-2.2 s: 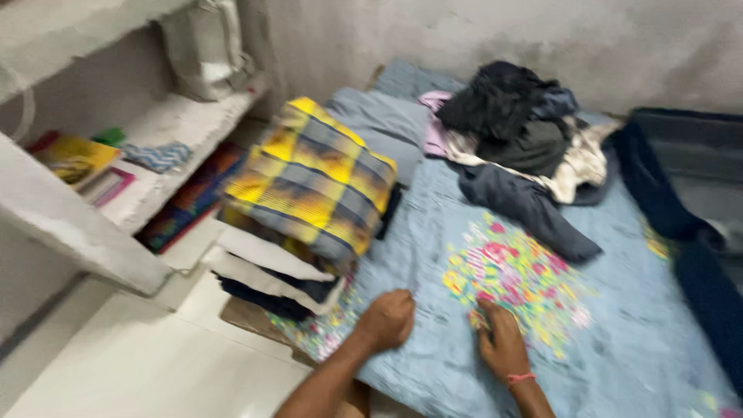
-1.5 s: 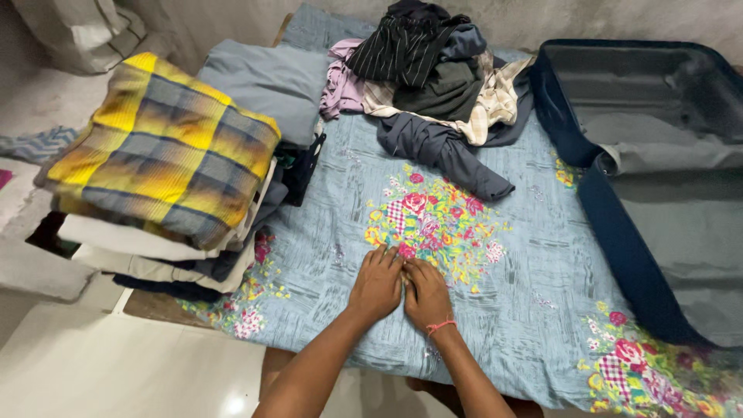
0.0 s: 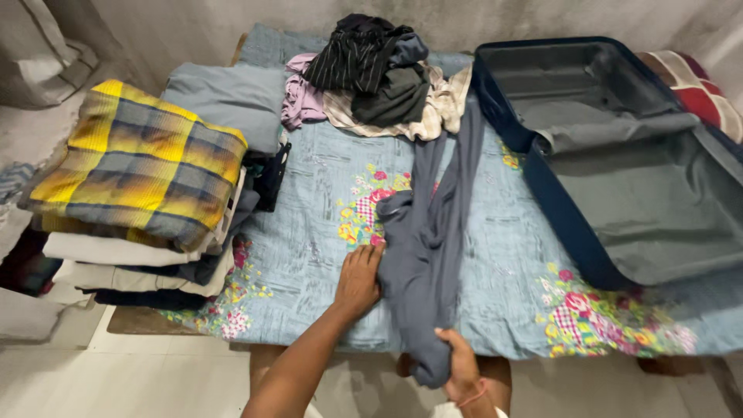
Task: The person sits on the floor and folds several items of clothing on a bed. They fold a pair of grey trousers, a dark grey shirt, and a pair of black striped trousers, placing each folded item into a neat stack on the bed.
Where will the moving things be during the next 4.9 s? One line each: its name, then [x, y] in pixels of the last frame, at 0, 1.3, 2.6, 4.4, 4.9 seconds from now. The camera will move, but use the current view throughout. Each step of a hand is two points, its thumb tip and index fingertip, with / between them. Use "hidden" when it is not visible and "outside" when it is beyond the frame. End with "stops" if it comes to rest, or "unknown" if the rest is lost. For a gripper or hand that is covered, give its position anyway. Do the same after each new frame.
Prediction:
grey trousers: [424, 250] [408, 271] [398, 273] hidden hidden
left hand: [376, 275]/[380, 244] [327, 278]/[307, 270] [289, 311]/[291, 289] unknown
right hand: [445, 331]/[431, 330] [515, 358]/[484, 332] [521, 349]/[533, 327] unknown

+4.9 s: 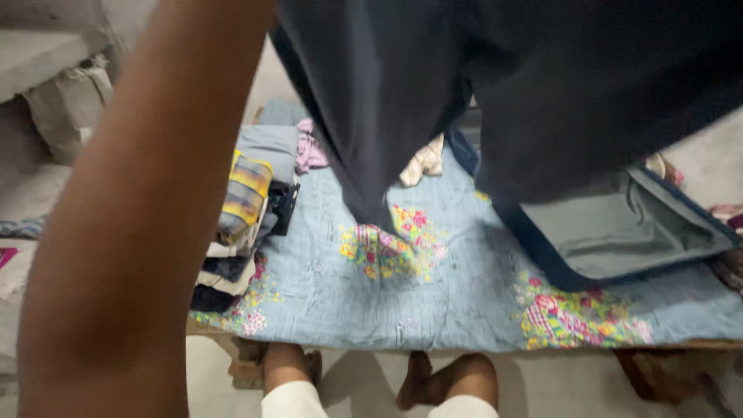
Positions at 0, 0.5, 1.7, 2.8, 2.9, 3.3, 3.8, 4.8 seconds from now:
grey trousers: hidden [465, 170] [398, 219] [396, 226] [397, 225] [396, 227] [400, 215] [365, 256]

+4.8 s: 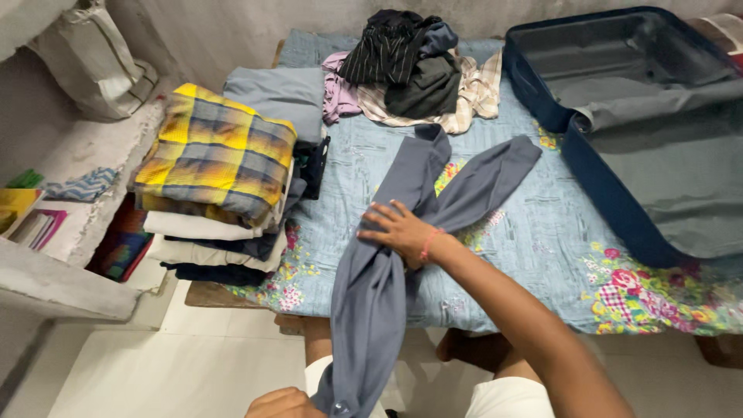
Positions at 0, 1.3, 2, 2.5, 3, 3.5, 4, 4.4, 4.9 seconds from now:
grey trousers: [389, 255] [472, 196] [466, 212] [451, 225] [433, 224] [424, 218] [421, 215] [429, 207] [455, 223]
left hand: [313, 416]/[321, 397] [330, 172]/[329, 153] [356, 246]/[336, 238] [331, 255]/[312, 250] [323, 270]/[313, 270] [327, 265]/[313, 261] [323, 257]/[301, 256] [346, 261]/[329, 249] [474, 286]/[483, 260]
right hand: [409, 258]/[365, 233] [573, 183]/[596, 144] [504, 258]/[510, 235] [486, 263]/[482, 248] [356, 201]/[352, 184] [352, 202]/[352, 189] [342, 186]/[339, 173] [419, 232]/[419, 226] [561, 278]/[605, 250]

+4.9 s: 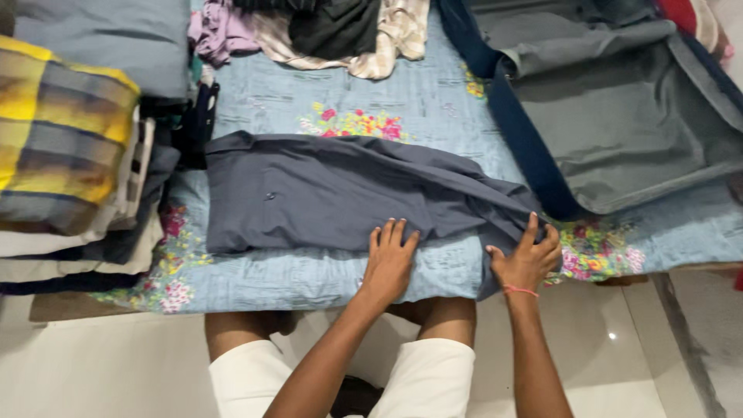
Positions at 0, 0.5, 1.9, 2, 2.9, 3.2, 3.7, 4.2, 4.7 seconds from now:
grey trousers: [383, 192] [397, 195] [379, 193] [378, 193] [408, 192] [421, 187] [409, 186] stops
left hand: [404, 262]/[412, 234] [425, 260]/[431, 218] [342, 241]/[351, 219] [337, 247]/[350, 231] [401, 260]/[388, 222] [403, 262]/[390, 224] [402, 261]/[391, 222] [400, 264]/[390, 223] [391, 261]/[385, 218]
right hand: [492, 246]/[535, 216] [476, 253]/[486, 245] [482, 227]/[477, 220] [469, 264]/[453, 247] [658, 179]/[633, 179] outside/[719, 108] [695, 117]/[689, 112] [568, 171]/[564, 157] [632, 182]/[631, 178]

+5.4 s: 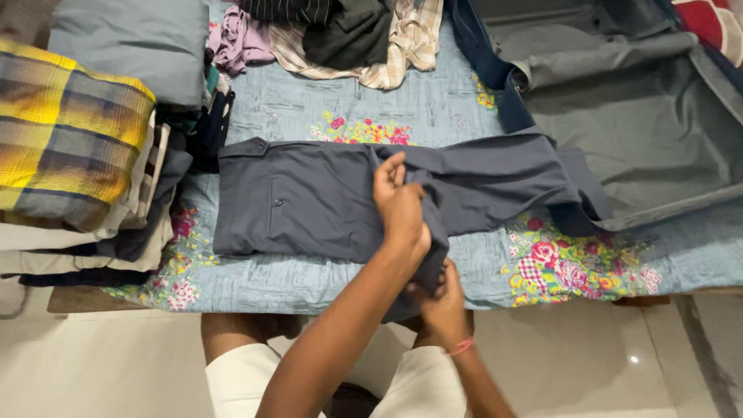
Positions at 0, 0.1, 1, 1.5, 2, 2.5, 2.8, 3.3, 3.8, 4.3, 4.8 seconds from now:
grey trousers: [430, 195] [441, 198] [424, 196] [404, 190] [401, 194] [384, 194] [372, 204] [375, 217] [419, 207] [394, 214] [367, 217]
left hand: [421, 195]/[404, 157] [429, 174]/[418, 136] [427, 240]/[430, 211] [430, 251]/[436, 223] [263, 234]/[232, 221] [247, 225]/[237, 224] [213, 229]/[200, 225] [176, 240]/[183, 225] [223, 243]/[205, 219] [208, 231]/[187, 229] [209, 228]/[184, 221]
right hand: [415, 289]/[438, 260] [462, 278]/[465, 263] [650, 132]/[676, 75] [569, 175]/[577, 178] [366, 252]/[363, 242] [268, 247]/[254, 224] [230, 257]/[225, 229] [248, 273]/[241, 238] [358, 207]/[348, 203] [399, 153]/[401, 152] [377, 182]/[375, 167]

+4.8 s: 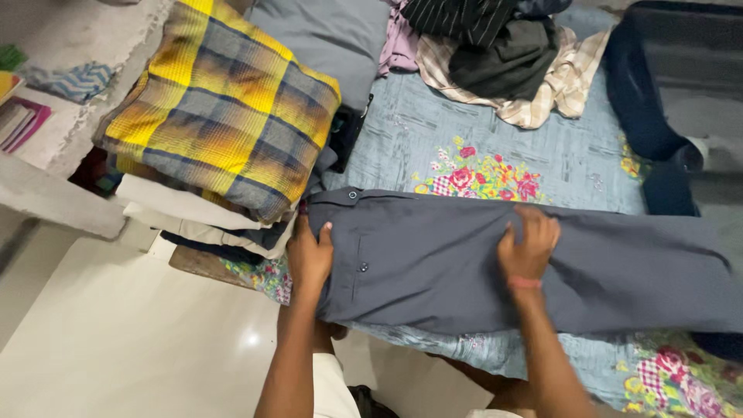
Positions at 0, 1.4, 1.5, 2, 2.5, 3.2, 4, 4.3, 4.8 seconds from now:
grey trousers: [493, 265] [589, 270] [585, 272] [580, 273] [576, 275] [562, 282] [521, 266] [467, 274] [508, 281]
left hand: [329, 224]/[306, 210] [488, 227]/[502, 214] [484, 211]/[489, 192] [491, 183]/[490, 175] [451, 197]/[458, 182] [421, 200]/[403, 190] [382, 230]/[368, 204] [349, 229]/[332, 199] [436, 212]/[388, 174]
right hand: [509, 229]/[514, 214] [527, 293]/[533, 284] [524, 295]/[534, 284] [513, 339]/[536, 335] [440, 316]/[443, 320] [427, 360]/[433, 364] [366, 348]/[393, 285] [354, 362]/[372, 293] [417, 337]/[461, 305]

